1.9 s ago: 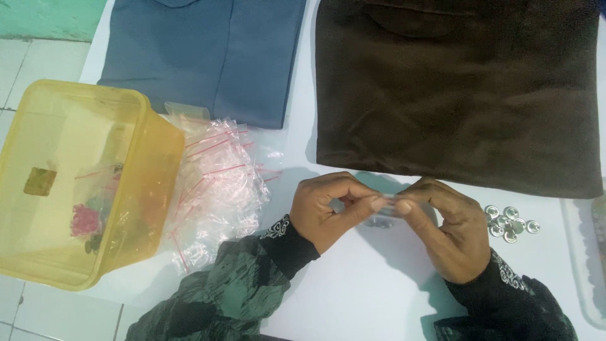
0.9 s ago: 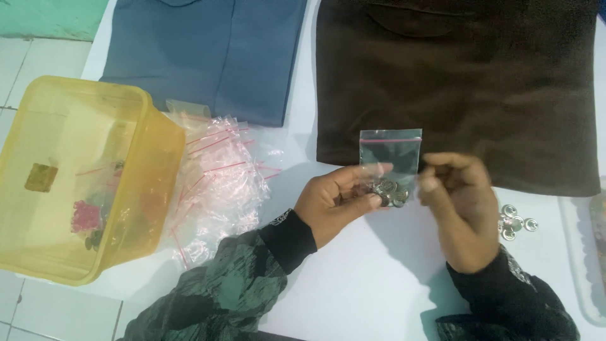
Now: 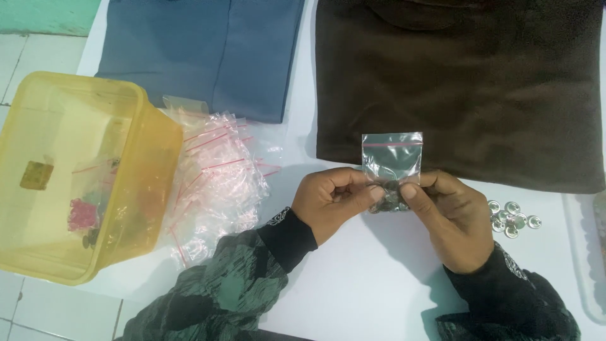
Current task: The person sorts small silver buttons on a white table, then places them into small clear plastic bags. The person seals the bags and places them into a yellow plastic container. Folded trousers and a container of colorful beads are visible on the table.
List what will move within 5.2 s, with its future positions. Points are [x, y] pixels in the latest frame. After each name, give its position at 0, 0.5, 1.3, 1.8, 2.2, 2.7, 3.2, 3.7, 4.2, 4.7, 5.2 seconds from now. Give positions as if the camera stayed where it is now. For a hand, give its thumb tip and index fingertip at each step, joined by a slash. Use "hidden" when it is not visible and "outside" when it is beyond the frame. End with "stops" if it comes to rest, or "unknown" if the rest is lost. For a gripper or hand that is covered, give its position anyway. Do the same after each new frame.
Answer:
small clear zip bag of silver buttons: [391, 172] [391, 174] [389, 196] [395, 200] [432, 214] [490, 235] [482, 200] [488, 186] [492, 203] [481, 214] [470, 215]
left hand: [383, 194]/[384, 184] [372, 180]/[379, 183] [386, 213]/[379, 205] [380, 191]/[377, 187] [420, 194]/[414, 186] [467, 205]/[461, 196] [469, 227]/[460, 198] [468, 210]/[460, 181] [490, 227]/[473, 163] [499, 263]/[495, 195] [483, 225]/[495, 177]
right hand: [404, 186]/[397, 187] [412, 183]/[397, 192] [411, 200]/[403, 207] [406, 200]/[407, 194] [449, 197]/[442, 197] [521, 208]/[506, 212] [516, 206]/[508, 190] [493, 209]/[487, 190] [508, 217]/[483, 197] [532, 234]/[507, 179] [488, 222]/[492, 209]

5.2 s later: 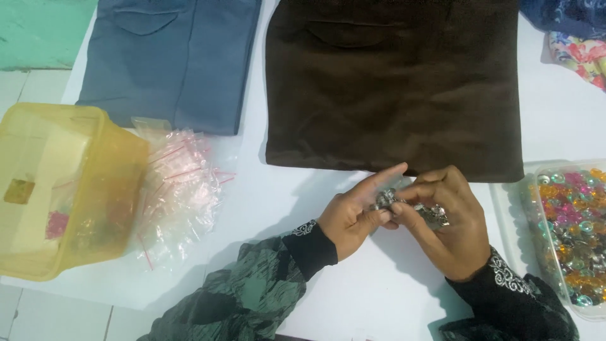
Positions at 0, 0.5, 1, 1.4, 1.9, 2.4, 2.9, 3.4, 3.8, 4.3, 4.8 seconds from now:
small clear zip bag of silver buttons: [386, 202] [401, 200] [415, 193] [399, 198] outside [94, 201] [68, 214] [21, 242] stops
bunch of small silver buttons: [434, 215] [434, 215] [434, 215] [434, 215] [434, 215] [434, 215] [434, 215] [434, 215] [434, 215] [434, 215] [360, 194]
left hand: [392, 209]/[402, 167] [389, 200]/[395, 195] [407, 207]/[420, 178] [383, 215]/[398, 197] outside [75, 186]/[69, 169] [49, 193]/[56, 177] [109, 258]/[92, 242] [155, 265]/[122, 242] [153, 260]/[148, 251] [197, 252]/[185, 236]
right hand: [397, 207]/[399, 195] [419, 203]/[440, 171] unknown

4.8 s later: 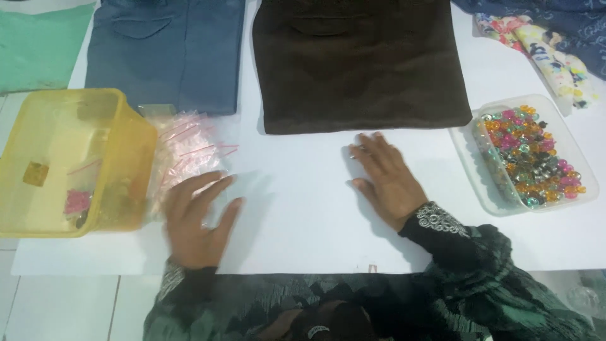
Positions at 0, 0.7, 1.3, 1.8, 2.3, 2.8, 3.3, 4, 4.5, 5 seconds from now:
bunch of small silver buttons: [362, 151] [358, 173] [354, 174] [354, 178] [359, 176] [342, 169] [337, 167] [332, 165] [329, 162] [366, 154]
left hand: [242, 195]/[234, 179] [354, 179]/[353, 163] [345, 177]/[337, 173] [352, 178]/[350, 161] [351, 168]/[346, 172] [346, 162]/[340, 151] [326, 142]/[335, 148] [329, 184]/[334, 145] [330, 176]/[332, 155] [343, 165]/[344, 155]
right hand: [354, 178]/[353, 148] [365, 173]/[360, 155] [367, 155]/[359, 144] [363, 181]/[365, 162] [366, 176]/[365, 169] [358, 180]/[359, 163] [349, 180]/[347, 167] [348, 168]/[347, 155] [350, 162]/[347, 154] [380, 168]/[371, 129]

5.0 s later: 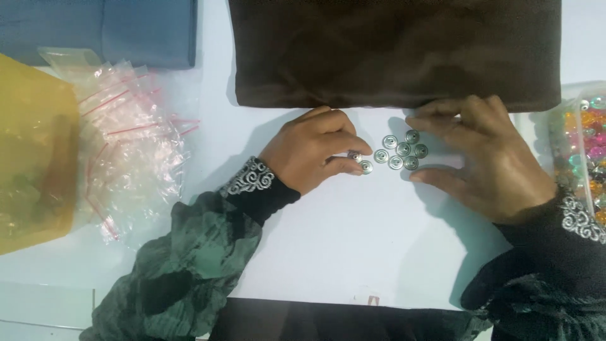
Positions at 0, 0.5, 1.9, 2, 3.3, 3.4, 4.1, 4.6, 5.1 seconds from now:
bunch of small silver buttons: [398, 152] [394, 154] [405, 144] [403, 144] [414, 156] stops
left hand: [361, 168]/[364, 154] [375, 179]/[383, 122] [360, 154]/[363, 134] [360, 154]/[363, 135] [366, 151]/[365, 129] [365, 151]/[366, 135] [118, 271]/[82, 257] [88, 283]/[87, 288] [88, 292]/[73, 294]
right hand: [416, 178]/[414, 119] [396, 191]/[399, 118] [402, 162]/[404, 148] [404, 162]/[404, 146] unknown

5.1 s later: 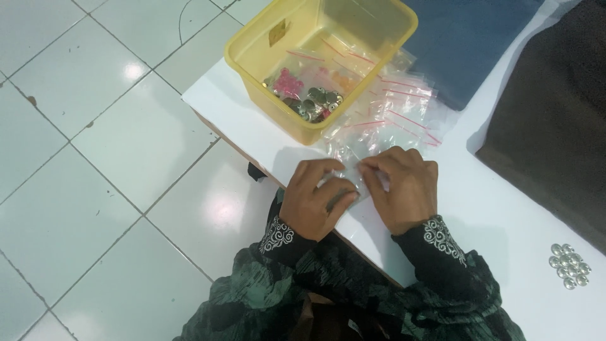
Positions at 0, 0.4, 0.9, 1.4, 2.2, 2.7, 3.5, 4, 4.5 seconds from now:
small clear zip bag with red seal: [348, 173] [359, 167] [377, 183] [485, 222] outside outside [589, 237] [597, 233] [598, 226]
left hand: [358, 193]/[349, 187] [356, 183]/[340, 138] [369, 177]/[367, 174] [379, 186]/[386, 170] outside outside/[600, 226] [589, 240]/[579, 226] [586, 239]/[574, 222] [594, 230]/[592, 214]
right hand: [363, 170]/[364, 168] [382, 157]/[378, 156] [384, 171]/[395, 142] [496, 204]/[493, 201] outside outside outside outside [586, 234]/outside

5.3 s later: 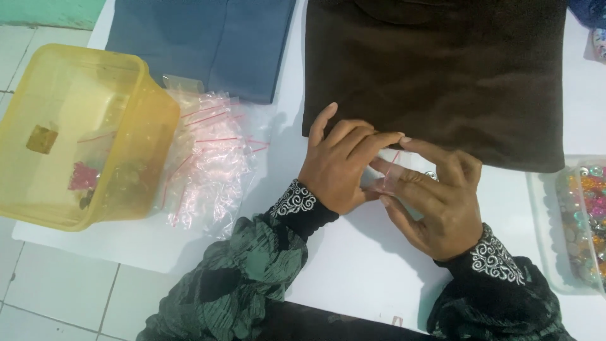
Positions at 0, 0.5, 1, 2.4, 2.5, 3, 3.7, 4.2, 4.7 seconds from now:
bunch of small silver buttons: [429, 177] [429, 177] [429, 177] [429, 177] [429, 177] [418, 188] [430, 205] [430, 200] [430, 197]
left hand: [399, 178]/[396, 136] [378, 165]/[381, 164] [387, 169]/[381, 160] [406, 189]/[386, 171] [408, 190]/[385, 173] [404, 192]/[388, 178] [401, 195]/[388, 181] [402, 190]/[384, 177] [403, 196]/[386, 180]
right hand: [382, 190]/[383, 183] [376, 191]/[376, 181] [374, 194]/[372, 181] [428, 183]/[422, 173] [460, 183]/[459, 166] [433, 196]/[421, 191] [396, 180]/[388, 176] [413, 204]/[401, 191] [431, 183]/[422, 177]

